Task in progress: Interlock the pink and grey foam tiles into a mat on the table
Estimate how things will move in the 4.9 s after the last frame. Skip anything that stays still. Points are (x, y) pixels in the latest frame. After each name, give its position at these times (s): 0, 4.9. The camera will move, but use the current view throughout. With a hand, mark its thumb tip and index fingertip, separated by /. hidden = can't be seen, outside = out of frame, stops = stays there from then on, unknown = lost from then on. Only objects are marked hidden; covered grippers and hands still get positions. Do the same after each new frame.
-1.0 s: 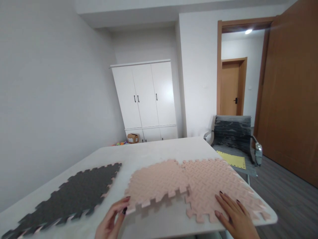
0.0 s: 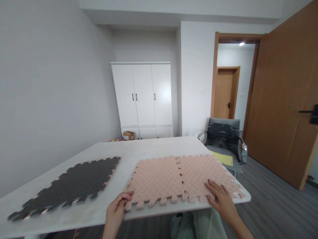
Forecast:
left hand: (126, 198)/(129, 200) (180, 190)/(181, 179)
right hand: (209, 196)/(205, 184) (178, 161)/(175, 157)

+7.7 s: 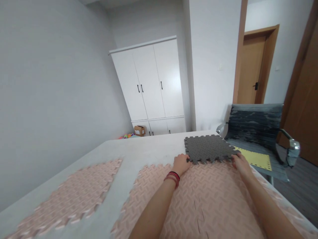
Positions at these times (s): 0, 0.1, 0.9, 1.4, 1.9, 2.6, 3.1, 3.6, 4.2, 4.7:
pink foam tile: (76, 193) (76, 193) (76, 193) (76, 193) (76, 193) (76, 193) (76, 194) (94, 171) (169, 150) (168, 150)
left hand: (192, 161)/(189, 158) (193, 161)/(189, 158) (204, 175)/(198, 166) (217, 176)/(205, 162) (216, 177)/(205, 163) (208, 181)/(202, 170) (98, 194)/(84, 202) (108, 166)/(100, 173) (150, 164)/(147, 162) (148, 166)/(146, 163)
right hand: (232, 154)/(233, 151) (231, 157)/(230, 155) (227, 161)/(227, 159) (227, 163)/(225, 158) (215, 167)/(212, 161) (225, 162)/(222, 160) (218, 162)/(220, 155) (205, 171)/(203, 162) (209, 172)/(205, 163) (209, 173)/(205, 165)

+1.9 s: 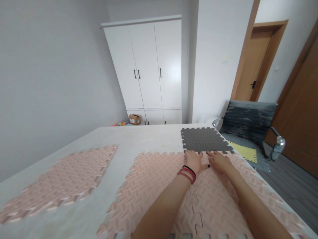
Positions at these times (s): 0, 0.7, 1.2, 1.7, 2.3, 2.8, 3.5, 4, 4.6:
pink foam tile: (70, 175) (70, 175) (67, 178) (86, 156) (166, 139) stops
left hand: (211, 166)/(201, 153) (204, 170)/(198, 159) (91, 179)/(77, 186) (102, 152)/(93, 158) (146, 152)/(143, 150) (144, 154)/(142, 152) (147, 153)/(144, 151) (147, 157)/(145, 153) (151, 158)/(149, 153)
right hand: (210, 157)/(208, 152) (220, 154)/(217, 151) (213, 153)/(216, 147) (201, 161)/(199, 152) (204, 161)/(200, 154) (205, 163)/(201, 156) (205, 162)/(201, 157) (187, 159)/(181, 153) (185, 157)/(182, 155)

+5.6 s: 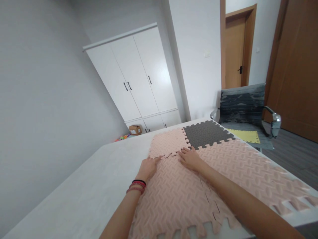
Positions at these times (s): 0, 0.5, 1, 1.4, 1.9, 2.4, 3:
left hand: (157, 164)/(159, 157) (160, 166)/(160, 159) (166, 161)/(165, 155) (170, 160)/(169, 157) (168, 159)/(175, 154) (171, 159)/(175, 152) (178, 159)/(182, 152)
right hand: (180, 159)/(178, 154) (180, 159)/(179, 153) (183, 157)/(182, 150) (188, 156)/(187, 151) (190, 155)/(186, 150) (189, 157)/(186, 149) (190, 153)/(187, 152)

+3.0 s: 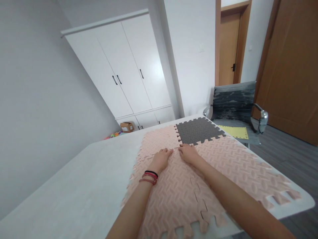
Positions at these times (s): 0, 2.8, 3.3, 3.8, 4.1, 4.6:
left hand: (169, 158)/(173, 151) (142, 159)/(139, 158) stops
right hand: (181, 151)/(178, 151) (180, 143)/(176, 141) (176, 134)/(175, 133) (171, 132)/(172, 129) (172, 129)/(172, 129) (166, 137)/(165, 134)

